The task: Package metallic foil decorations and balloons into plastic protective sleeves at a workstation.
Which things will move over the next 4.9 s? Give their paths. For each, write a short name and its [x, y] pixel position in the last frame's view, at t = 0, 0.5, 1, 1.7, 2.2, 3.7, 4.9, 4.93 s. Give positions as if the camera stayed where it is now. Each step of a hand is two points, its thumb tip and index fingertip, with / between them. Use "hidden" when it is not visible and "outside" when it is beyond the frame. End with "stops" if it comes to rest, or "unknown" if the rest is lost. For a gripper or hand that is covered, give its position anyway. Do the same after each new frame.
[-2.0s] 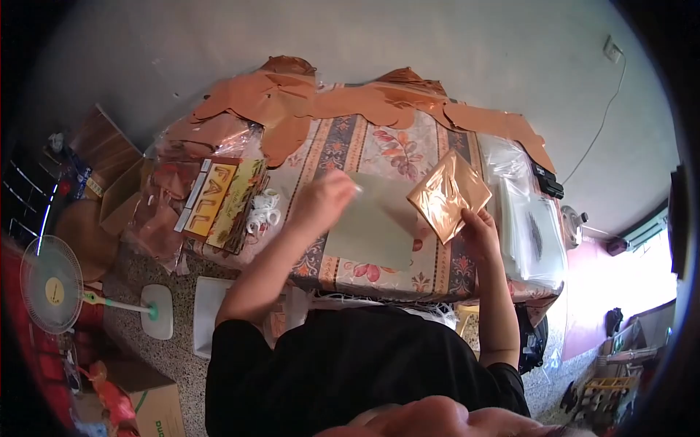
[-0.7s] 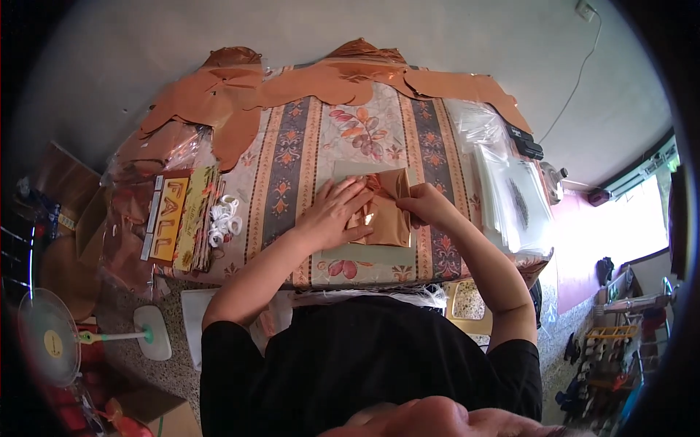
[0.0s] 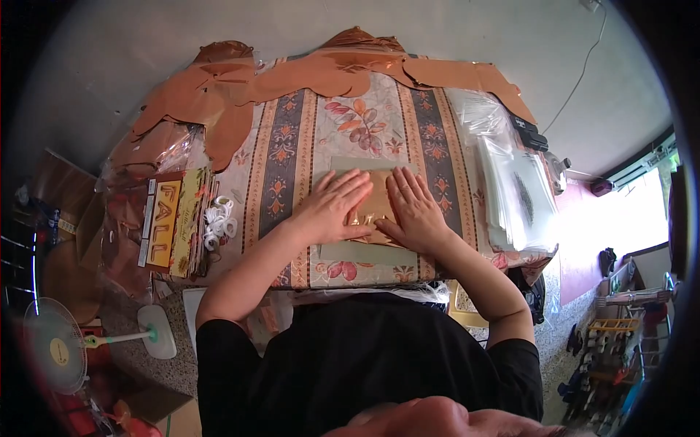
left hand: [367, 231]/[369, 182] [359, 243]/[366, 194] [368, 242]/[375, 197] [379, 237]/[380, 191] [359, 235]/[366, 187] [479, 194]/[482, 190] [491, 134]/[492, 130] [487, 130]/[488, 127]
right hand: [378, 220]/[393, 176] [376, 226]/[393, 174] [373, 233]/[393, 174] [399, 196]/[403, 166] [377, 214]/[393, 174] [362, 221]/[373, 178] [371, 219]/[376, 180] [370, 219]/[375, 180]

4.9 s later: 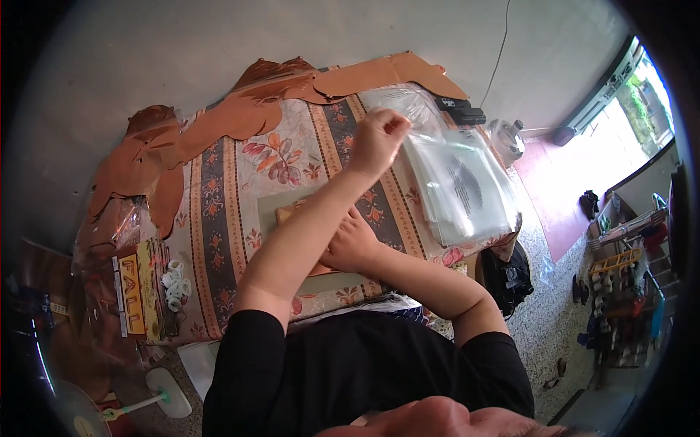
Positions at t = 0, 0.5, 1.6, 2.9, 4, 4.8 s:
clear plastic sleeve with printed warning: [457, 180] [233, 223] [235, 265] [227, 266] stops
left hand: [406, 126]/[407, 122] [220, 231]/[225, 227] [269, 228]/[264, 214] [256, 226]/[245, 210] [248, 219]/[247, 213] [264, 254]/[247, 245]

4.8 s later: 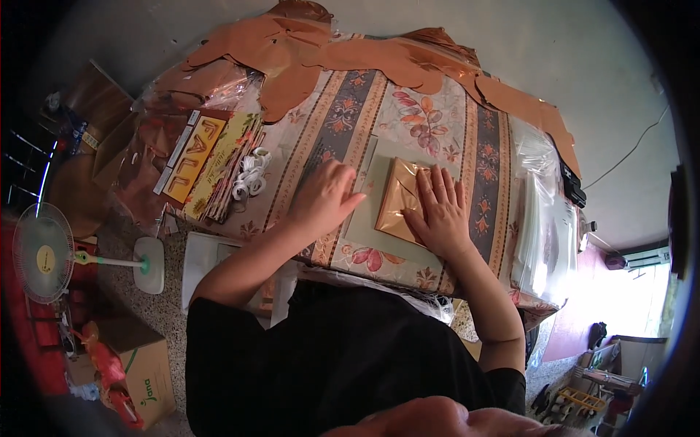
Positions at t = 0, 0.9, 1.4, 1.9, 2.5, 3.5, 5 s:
left hand: [360, 196]/[351, 178] [356, 200]/[357, 193] [353, 211]/[351, 208] [362, 192]/[358, 184] [364, 161]/[358, 156] [371, 145]/[365, 132] [378, 142]/[373, 137]

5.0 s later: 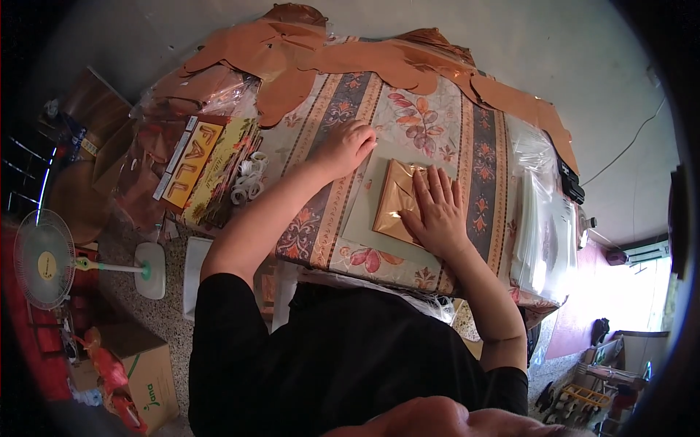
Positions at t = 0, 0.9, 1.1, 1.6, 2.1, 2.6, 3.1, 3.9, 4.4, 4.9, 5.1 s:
clear plastic sleeve with printed warning: [313, 186] [316, 189] [317, 188] [323, 186] [331, 185] [329, 184] [330, 184] [340, 186] [346, 185] [354, 187] [356, 188]
left hand: [375, 144]/[369, 139] [379, 148]/[375, 143] [374, 157]/[371, 148] [376, 203]/[378, 167] [379, 206]/[384, 180] [373, 199]/[385, 177] [370, 193]/[371, 179] [386, 186]/[380, 181] [394, 203]/[399, 176] [401, 185]/[403, 171] [419, 171]/[421, 164]

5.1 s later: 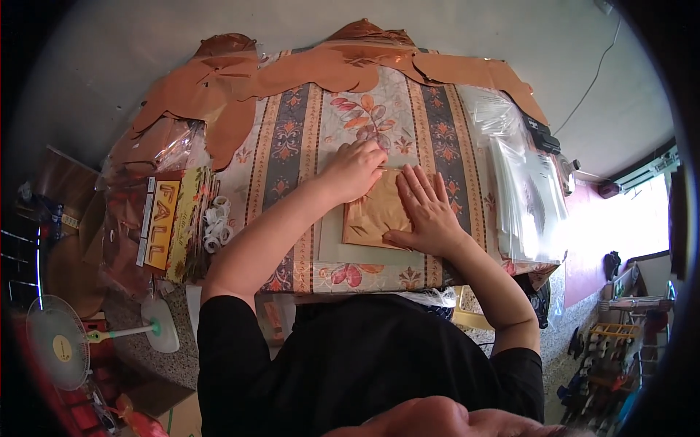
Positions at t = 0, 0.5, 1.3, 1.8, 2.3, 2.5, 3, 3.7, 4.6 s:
clear plastic sleeve with printed warning: [323, 204] [327, 207] [330, 209] [335, 207] stops
left hand: [381, 170]/[380, 162] [384, 169]/[376, 168] [381, 181]/[382, 172] [392, 192]/[393, 177] [390, 192]/[392, 175] [392, 191]/[393, 173] [391, 188]/[395, 173] [403, 177]/[403, 170] [406, 173]/[402, 168]
right hand: [387, 236]/[403, 174] [386, 239]/[402, 171] [386, 239]/[405, 172] [393, 242]/[407, 170] [404, 222]/[421, 171] [395, 223]/[408, 171] [397, 235]/[411, 185] [394, 235]/[414, 185] [393, 239]/[416, 177]

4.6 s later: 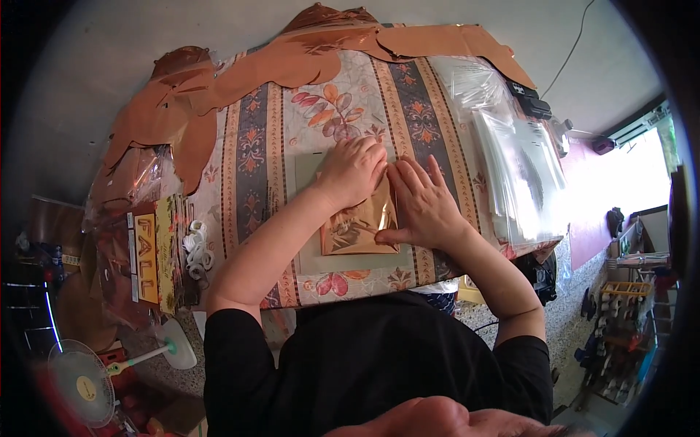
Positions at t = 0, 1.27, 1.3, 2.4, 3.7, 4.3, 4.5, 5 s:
folded gold foil balloon: [358, 211] [358, 211] [358, 211] [358, 211] [345, 212] [302, 213] [302, 211] [320, 186]
clear plastic sleeve with printed warning: [317, 212] [316, 210] [316, 210] [319, 209] [313, 210] [304, 213] [304, 211] [328, 192]
grey-green backing card: [353, 212] [353, 212] [353, 212] [353, 212] [339, 211] [295, 214] [294, 211] [318, 187]
left hand: [383, 162]/[379, 158] [376, 160]/[376, 158] [376, 159]/[376, 158] [374, 247]/[376, 179] [364, 231]/[328, 181] [365, 231]/[328, 182] [366, 234]/[327, 181] [341, 242]/[343, 182]
right hand: [378, 236]/[394, 166] [379, 235]/[394, 164] [379, 235]/[394, 164] [389, 239]/[395, 160] [383, 251]/[385, 168] [363, 226]/[342, 171] [361, 220]/[340, 168] [389, 202]/[388, 172]

